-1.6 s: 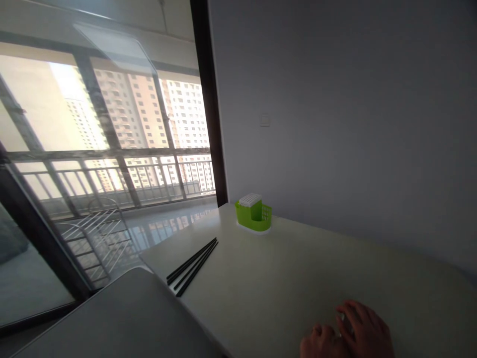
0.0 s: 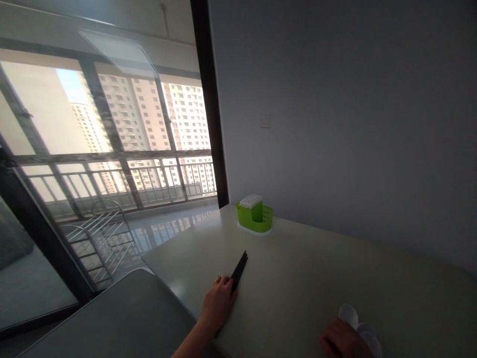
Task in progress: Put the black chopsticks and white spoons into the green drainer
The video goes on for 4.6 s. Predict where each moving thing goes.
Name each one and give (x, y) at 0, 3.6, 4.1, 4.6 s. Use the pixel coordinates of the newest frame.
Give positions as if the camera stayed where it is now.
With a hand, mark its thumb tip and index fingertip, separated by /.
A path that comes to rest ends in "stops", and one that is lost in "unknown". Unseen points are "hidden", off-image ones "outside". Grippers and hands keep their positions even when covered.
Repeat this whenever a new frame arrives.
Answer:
green drainer basket: (255, 216) (339, 265) (343, 266) (343, 266)
pair of black chopsticks: (235, 277) hidden (306, 320) (290, 315)
pair of black chopsticks: (236, 278) hidden (311, 320) (311, 320)
pair of black chopsticks: (238, 279) hidden (317, 321) (317, 321)
left hand: (234, 290)/(235, 285) (367, 301)/(366, 301) (293, 326)/(289, 329) (285, 326)/(285, 319)

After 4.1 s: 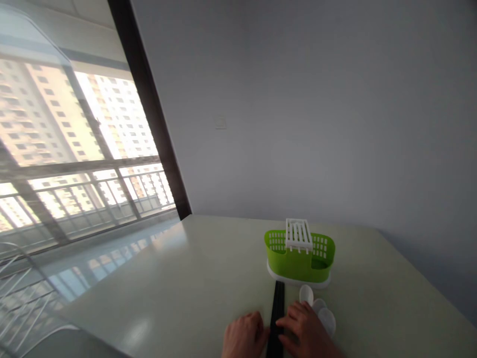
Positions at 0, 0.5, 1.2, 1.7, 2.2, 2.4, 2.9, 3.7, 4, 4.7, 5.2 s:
pair of black chopsticks: (276, 316) (261, 317) (254, 290) (259, 293) (246, 246) (263, 216) (284, 232) stops
pair of black chopsticks: (278, 316) (278, 316) (278, 316) (278, 316) (278, 316) (278, 316) (278, 316) (278, 316) (279, 318) (256, 298) (259, 297)
left hand: (264, 327)/(261, 332) (257, 331)/(257, 323) (251, 295)/(253, 298) (260, 298)/(264, 296) (253, 249)/(255, 247) (266, 218)/(267, 216) (283, 231)/(287, 230) (268, 253)/(269, 248) (278, 317)/(273, 306) (253, 301)/(255, 296) (260, 286)/(266, 282)
right hand: (280, 340)/(276, 327) (282, 342)/(280, 330) (269, 328)/(267, 314) (263, 313)/(258, 313) (276, 307)/(269, 302) (280, 302)/(275, 305) (278, 302)/(276, 309) (286, 290)/(282, 286) (291, 287)/(288, 282) (281, 298)/(276, 293) (263, 320)/(264, 308)

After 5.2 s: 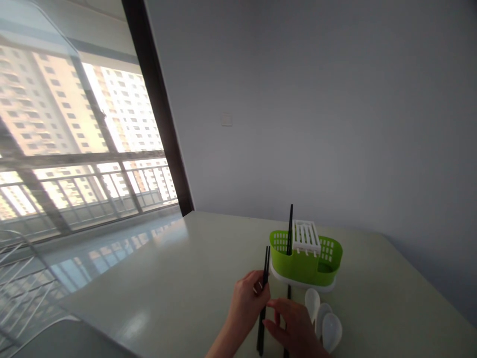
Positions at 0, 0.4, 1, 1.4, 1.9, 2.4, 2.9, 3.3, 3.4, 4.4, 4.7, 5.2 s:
pair of black chopsticks: (264, 298) (268, 299) (256, 236) (281, 226) (288, 231) stops
pair of black chopsticks: (288, 322) (288, 322) (288, 322) (288, 322) (288, 322) (288, 322) (288, 322) (288, 322) (286, 318) (255, 285) (268, 292) (269, 295)
left hand: (264, 287)/(269, 283) (271, 291)/(273, 288) (257, 235)/(258, 231) (283, 219)/(283, 218) (290, 226)/(290, 225) (288, 225)/(288, 224) (277, 227)/(277, 222) (289, 314)/(281, 306) (290, 322)/(282, 310) (257, 284)/(260, 285) (271, 276)/(271, 275) (271, 287)/(274, 286)
right hand: (266, 321)/(267, 308) (266, 319)/(267, 321) (277, 309)/(272, 296) (278, 309)/(273, 308) (277, 309)/(273, 312) (277, 311)/(272, 312) (276, 308)/(272, 309) (299, 288)/(295, 284) (299, 288)/(295, 284) (273, 310)/(270, 302) (268, 318)/(266, 310) (269, 318)/(269, 321)

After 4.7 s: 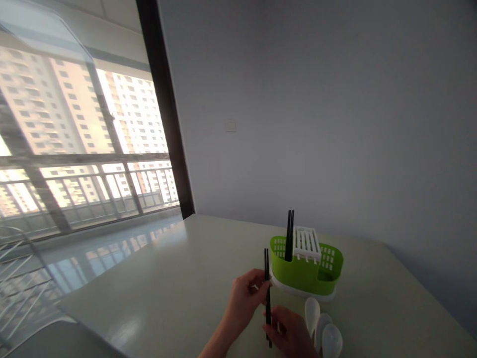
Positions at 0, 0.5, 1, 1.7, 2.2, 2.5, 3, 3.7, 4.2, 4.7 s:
pair of black chopsticks: (268, 297) (268, 301) (262, 223) (284, 236) stops
white soup spoon: (312, 316) (312, 316) (312, 316) (312, 316) (312, 316) (312, 316) (311, 313) (278, 293) (275, 297) (269, 229)
left hand: (271, 283)/(271, 282) (270, 294)/(274, 293) (265, 221)/(266, 219) (285, 230)/(284, 229) (282, 230)/(282, 224) (267, 246)/(268, 247) (306, 306)/(305, 306) (270, 275)/(270, 276) (271, 287)/(274, 286) (257, 221)/(256, 221)
right hand: (266, 326)/(265, 318) (268, 327)/(267, 330) (277, 317)/(272, 311) (274, 319)/(271, 323) (272, 320)/(271, 327) (268, 327)/(272, 337) (272, 324)/(275, 337) (278, 304)/(283, 295) (272, 308)/(278, 319) (279, 304)/(277, 296)

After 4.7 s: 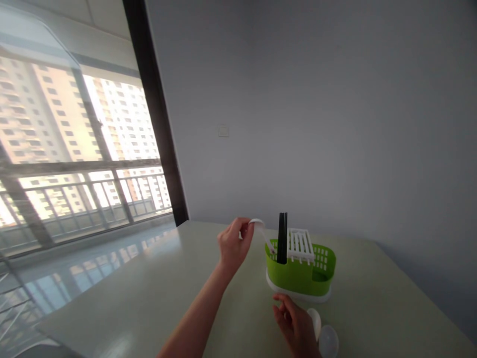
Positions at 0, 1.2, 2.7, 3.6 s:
white soup spoon: (262, 233) (275, 244) stops
white soup spoon: (314, 324) (314, 324) (274, 309) (271, 234)
left hand: (251, 225)/(250, 225) (265, 242)/(263, 239) (264, 294)/(267, 295) (263, 226)/(262, 229)
right hand: (276, 309)/(274, 301) (271, 322)/(267, 322) (275, 314)/(276, 312) (276, 314)/(273, 301)

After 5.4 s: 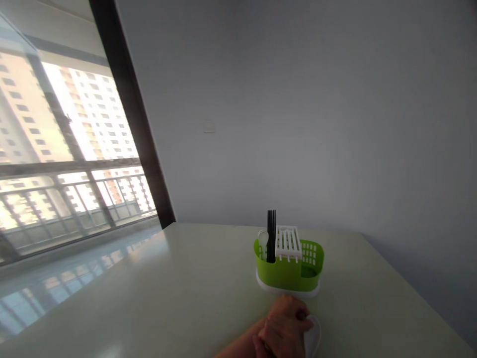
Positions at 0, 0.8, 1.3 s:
white soup spoon: (312, 335) (263, 305) (260, 305)
left hand: (310, 323)/(308, 323) (258, 295)/(261, 291) (254, 294)/(258, 288)
right hand: (259, 332)/(264, 342) (267, 310)/(268, 308) (266, 314)/(266, 309)

